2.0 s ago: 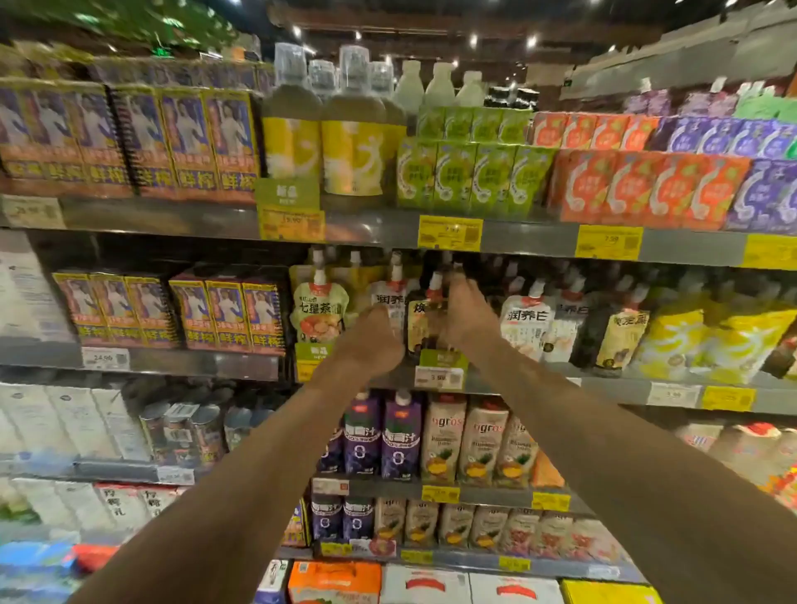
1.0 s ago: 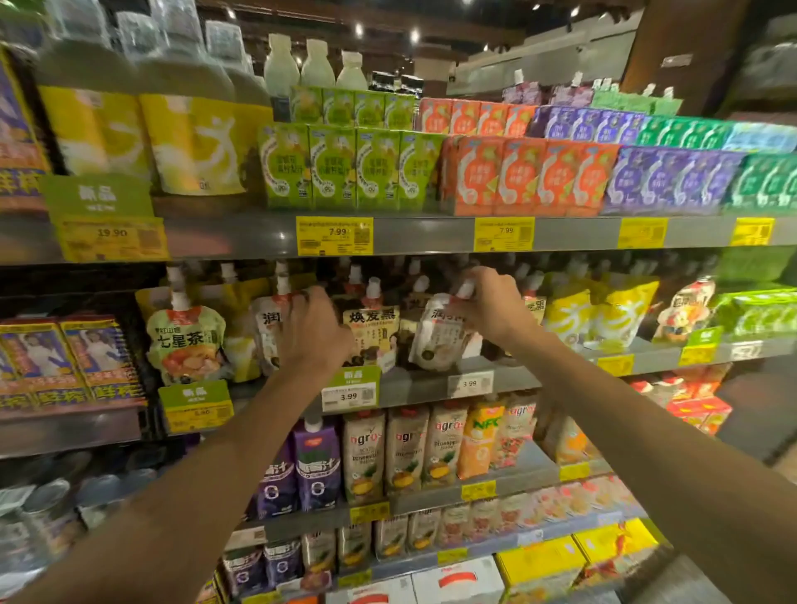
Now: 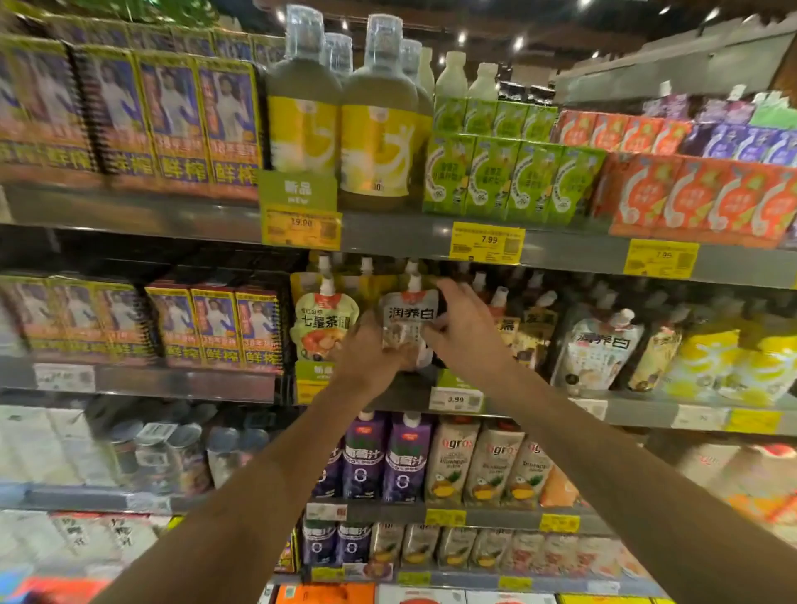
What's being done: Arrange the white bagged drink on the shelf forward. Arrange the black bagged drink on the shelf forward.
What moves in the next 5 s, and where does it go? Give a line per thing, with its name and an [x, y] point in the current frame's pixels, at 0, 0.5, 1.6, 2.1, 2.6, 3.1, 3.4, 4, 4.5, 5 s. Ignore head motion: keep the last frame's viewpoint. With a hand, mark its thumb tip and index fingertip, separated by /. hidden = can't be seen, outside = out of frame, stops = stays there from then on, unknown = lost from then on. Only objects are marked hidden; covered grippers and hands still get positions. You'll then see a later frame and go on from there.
white spouted drink pouch: [408, 324] [407, 338] [626, 364] [696, 399] [719, 405] [683, 414] [714, 433] [659, 333] [642, 357] [648, 351]
white spouted drink pouch: [596, 354] [596, 354] [575, 350] [625, 355] [618, 358] [599, 345] stops
black and cream drink pouch: [655, 355] [655, 355] [655, 355] [655, 355] [655, 355] [661, 356] [654, 390] [591, 437] [527, 387] [532, 342]
left hand: [405, 348]/[387, 320] [370, 330]/[373, 312] [558, 319]/[560, 322] [627, 330]/[629, 299] [591, 319]/[615, 327] [678, 332]/[670, 316] [676, 390]/[698, 392] [599, 398]/[610, 390] [517, 348]/[525, 340] [519, 305]/[530, 297]
right hand: [426, 332]/[427, 295] [419, 321]/[431, 316] [634, 344]/[645, 344] [705, 375]/[721, 376] [730, 379]/[743, 384] [696, 395]/[713, 398] [721, 425]/[741, 428] [677, 311]/[685, 310] [647, 327]/[660, 332] [531, 337]/[552, 304]

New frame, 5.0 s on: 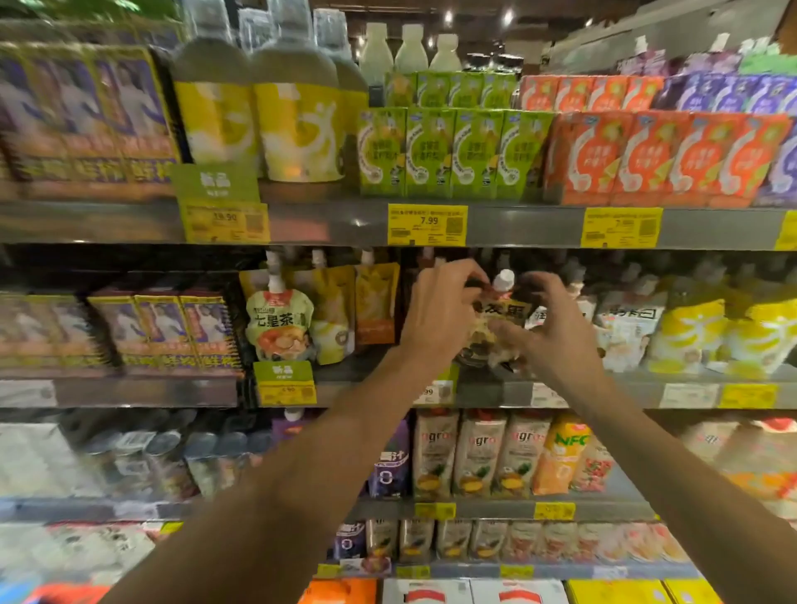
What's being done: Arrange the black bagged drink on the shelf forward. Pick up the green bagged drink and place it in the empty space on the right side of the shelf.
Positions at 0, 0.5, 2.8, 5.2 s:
black and cream drink pouch: [497, 328] [451, 326] hidden hidden
green spouted tea pouch: [279, 325] [279, 325] [433, 363] hidden
left hand: [475, 289]/[486, 279] [420, 376]/[419, 372] [438, 317]/[448, 312] unknown
right hand: [491, 323]/[512, 286] [465, 315]/[476, 309] [476, 364]/[486, 357] unknown

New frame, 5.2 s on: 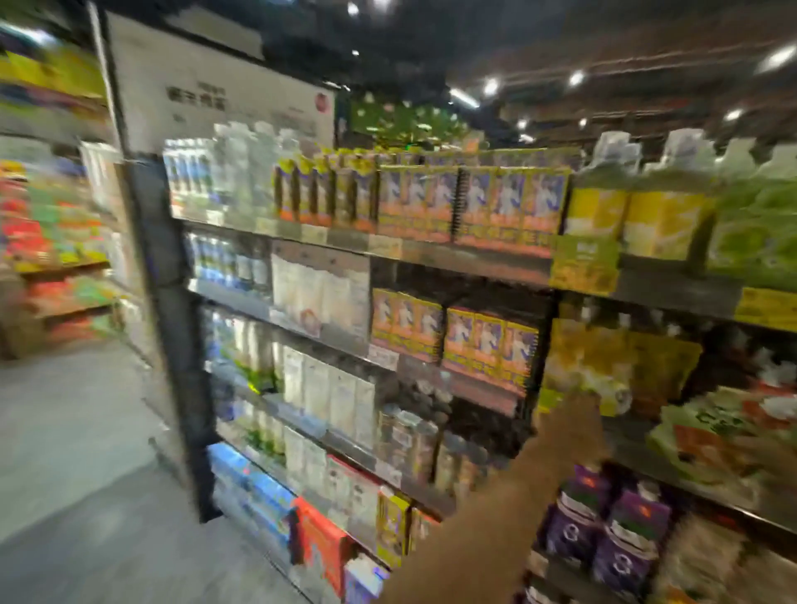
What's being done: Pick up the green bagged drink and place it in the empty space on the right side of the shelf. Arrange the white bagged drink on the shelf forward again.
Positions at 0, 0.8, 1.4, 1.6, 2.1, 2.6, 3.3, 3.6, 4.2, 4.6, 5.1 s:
green spouted tea pouch: hidden hidden [709, 437] outside outside outside outside outside outside outside outside

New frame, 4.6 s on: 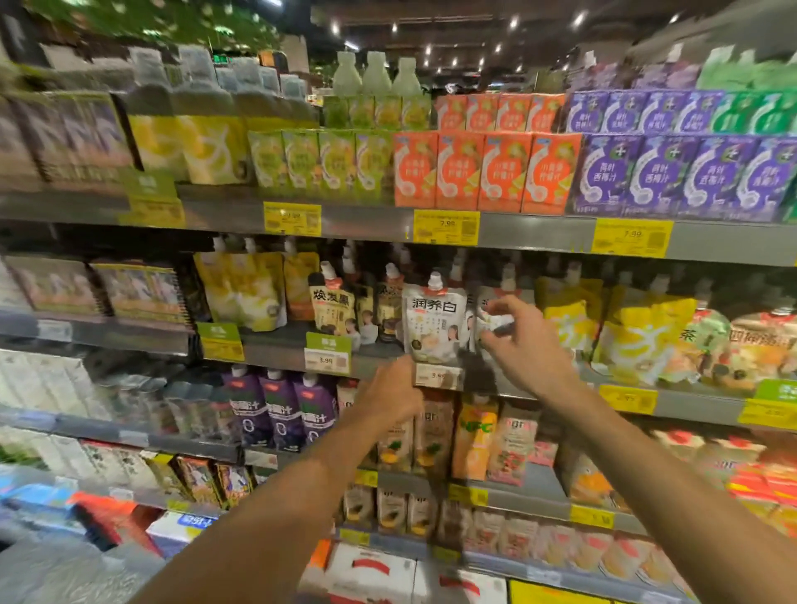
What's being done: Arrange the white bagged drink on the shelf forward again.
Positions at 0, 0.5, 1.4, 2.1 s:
white spouted drink pouch: [501, 321] [498, 321] [478, 324] [478, 324]
yellow spouted drink pouch: [641, 336] [641, 336] [641, 336] [609, 336]
left hand: [415, 390]/[418, 369] [349, 375]/[360, 350] [423, 368]/[422, 337] [420, 368]/[410, 343]
right hand: [480, 332]/[483, 309] [480, 320]/[524, 304] [563, 343]/[570, 327] [613, 348]/[624, 345]

